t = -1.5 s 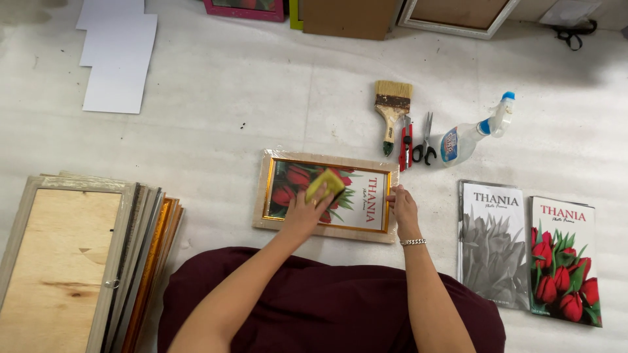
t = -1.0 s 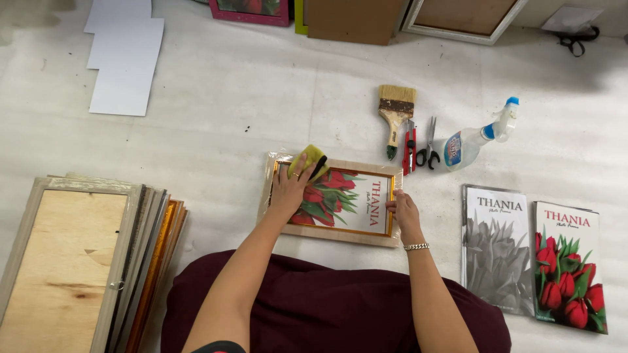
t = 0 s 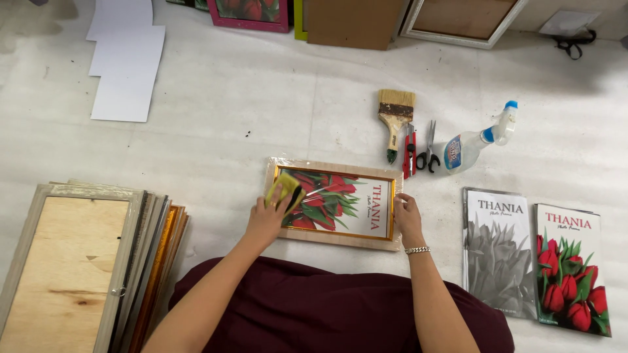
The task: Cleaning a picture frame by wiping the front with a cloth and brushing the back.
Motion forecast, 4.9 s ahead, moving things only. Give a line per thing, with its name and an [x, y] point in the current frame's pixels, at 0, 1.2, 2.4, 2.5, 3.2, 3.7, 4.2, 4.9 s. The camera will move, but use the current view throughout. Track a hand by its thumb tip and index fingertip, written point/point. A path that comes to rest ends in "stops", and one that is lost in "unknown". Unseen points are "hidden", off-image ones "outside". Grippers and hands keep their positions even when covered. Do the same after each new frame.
yellow and black cloth: [286, 192] [309, 189] [354, 191] [360, 214] [375, 197] [371, 188] [383, 231] [390, 202]
left hand: [276, 215]/[289, 195] [299, 208]/[313, 189] [346, 210]/[358, 194] [352, 230]/[365, 219] [366, 214]/[378, 203] [360, 203]/[374, 191] [373, 244]/[384, 239] [383, 217]/[394, 208]
right hand: [396, 199]/[398, 197] [394, 200]/[398, 197] [403, 198]/[408, 198] [401, 198]/[407, 200] [404, 196]/[407, 199] [406, 196]/[405, 201] [418, 196]/[416, 200] [421, 195]/[417, 197]

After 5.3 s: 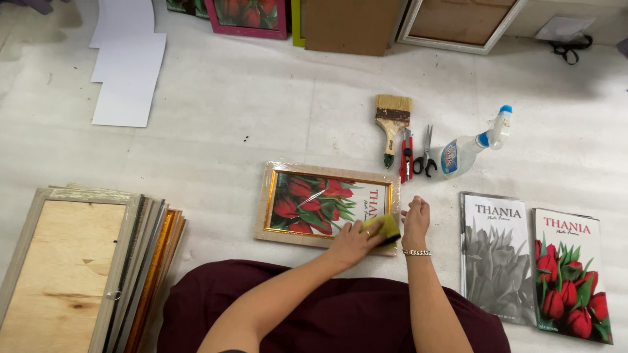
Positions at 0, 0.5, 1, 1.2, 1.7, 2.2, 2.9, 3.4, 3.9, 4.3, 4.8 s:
yellow and black cloth: [382, 230] [390, 184] [374, 222] [360, 182] [344, 229] [342, 178] [318, 172] [302, 220] [300, 170] [290, 216] [291, 165]
left hand: [371, 239]/[383, 234] [383, 199]/[395, 190] [364, 234]/[374, 230] [349, 196]/[364, 187] [334, 242]/[347, 235] [332, 194]/[347, 178] [311, 190]/[321, 170] [290, 239]/[305, 222] [294, 191]/[303, 169] [279, 239]/[292, 218] [290, 184]/[293, 161]
right hand: [418, 197]/[415, 199] [421, 197]/[418, 198] [420, 197]/[417, 198] [418, 197]/[415, 199] [404, 197]/[399, 199] [397, 202]/[393, 203] stops

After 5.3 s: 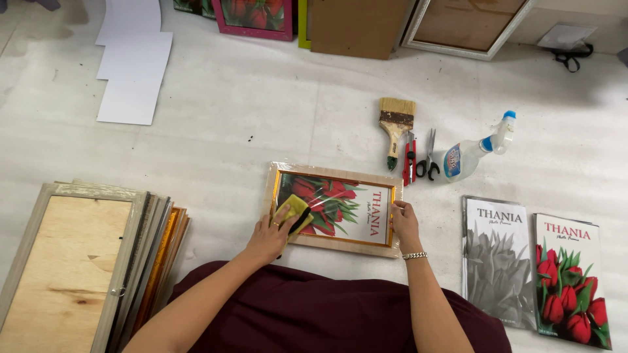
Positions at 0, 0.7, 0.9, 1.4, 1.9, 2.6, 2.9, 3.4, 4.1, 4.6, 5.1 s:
yellow and black cloth: [293, 215] [310, 179] [329, 212] [314, 174] [353, 225] [363, 211] [368, 223] [383, 218] [387, 218] [390, 198] [395, 220]
left hand: [284, 236]/[296, 215] [312, 199]/[315, 178] [323, 232]/[335, 215] [314, 194]/[318, 171] [343, 240]/[358, 228] [356, 227]/[368, 216] [365, 246]/[370, 228] [372, 232]/[387, 224] [375, 234]/[391, 221] [379, 212]/[394, 197] [388, 236]/[402, 225]
right hand: [394, 205]/[394, 205] [394, 207]/[395, 206] [395, 207]/[395, 207] [394, 207]/[395, 206] [394, 207]/[396, 206] [397, 205]/[396, 205] [403, 204]/[402, 205] [418, 201]/[409, 210] [429, 202]/[418, 205] [432, 202]/[421, 204] [434, 202]/[423, 203]

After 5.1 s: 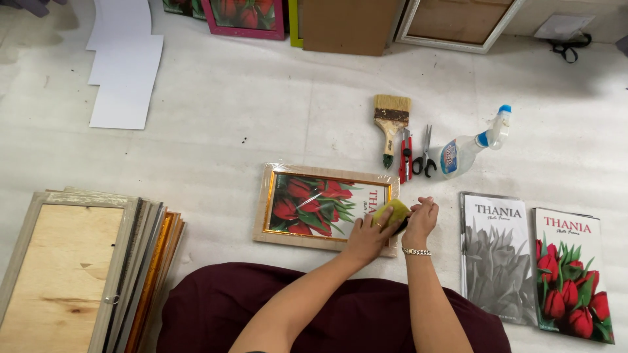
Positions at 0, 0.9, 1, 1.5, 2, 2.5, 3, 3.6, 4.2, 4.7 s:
yellow and black cloth: [392, 217] [274, 184] [297, 185] [375, 209] [292, 197] [387, 221] [285, 219] [372, 233] [314, 217] [325, 217]
left hand: [386, 232]/[400, 222] [285, 200]/[276, 179] [306, 201]/[303, 181] [367, 225]/[383, 209] [300, 217]/[294, 194] [379, 238]/[391, 226] [274, 223]/[289, 218] [354, 241]/[371, 231] [297, 227]/[321, 217] [310, 229]/[333, 215]
right hand: [432, 197]/[421, 198] [424, 197]/[413, 199] [423, 196]/[412, 199] [422, 198]/[412, 201] stops

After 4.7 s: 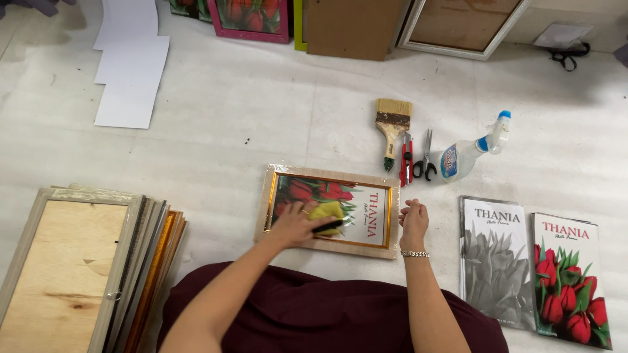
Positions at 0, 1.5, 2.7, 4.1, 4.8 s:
yellow and black cloth: [325, 219] [386, 205] [372, 200] [372, 224] [341, 223]
left hand: [310, 230]/[333, 216] [384, 224]/[394, 199] [371, 219]/[377, 193] [366, 245]/[373, 225] [334, 241]/[341, 221]

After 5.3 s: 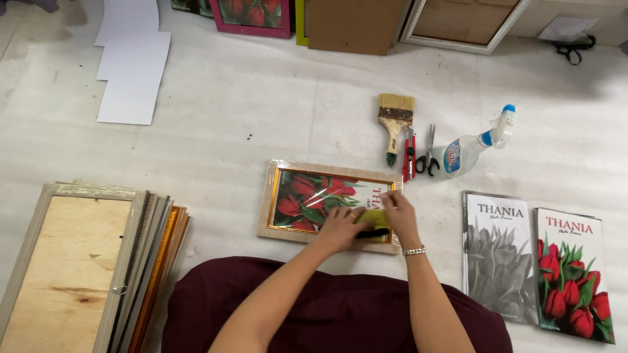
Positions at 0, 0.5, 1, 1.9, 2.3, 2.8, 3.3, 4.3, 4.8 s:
yellow and black cloth: [372, 225] [311, 224] [373, 192] [336, 198] [355, 188] [330, 183] [361, 183] [398, 202] [305, 193]
left hand: [360, 239]/[366, 223] [274, 200]/[257, 181] [257, 198]/[229, 195] stops
right hand: [382, 197]/[382, 197] [320, 242]/[315, 219] [373, 215]/[379, 196] [338, 217]/[340, 199] [344, 201]/[362, 184] [328, 200]/[334, 178] [347, 199]/[365, 179] [386, 215]/[405, 200] [298, 215]/[309, 193]

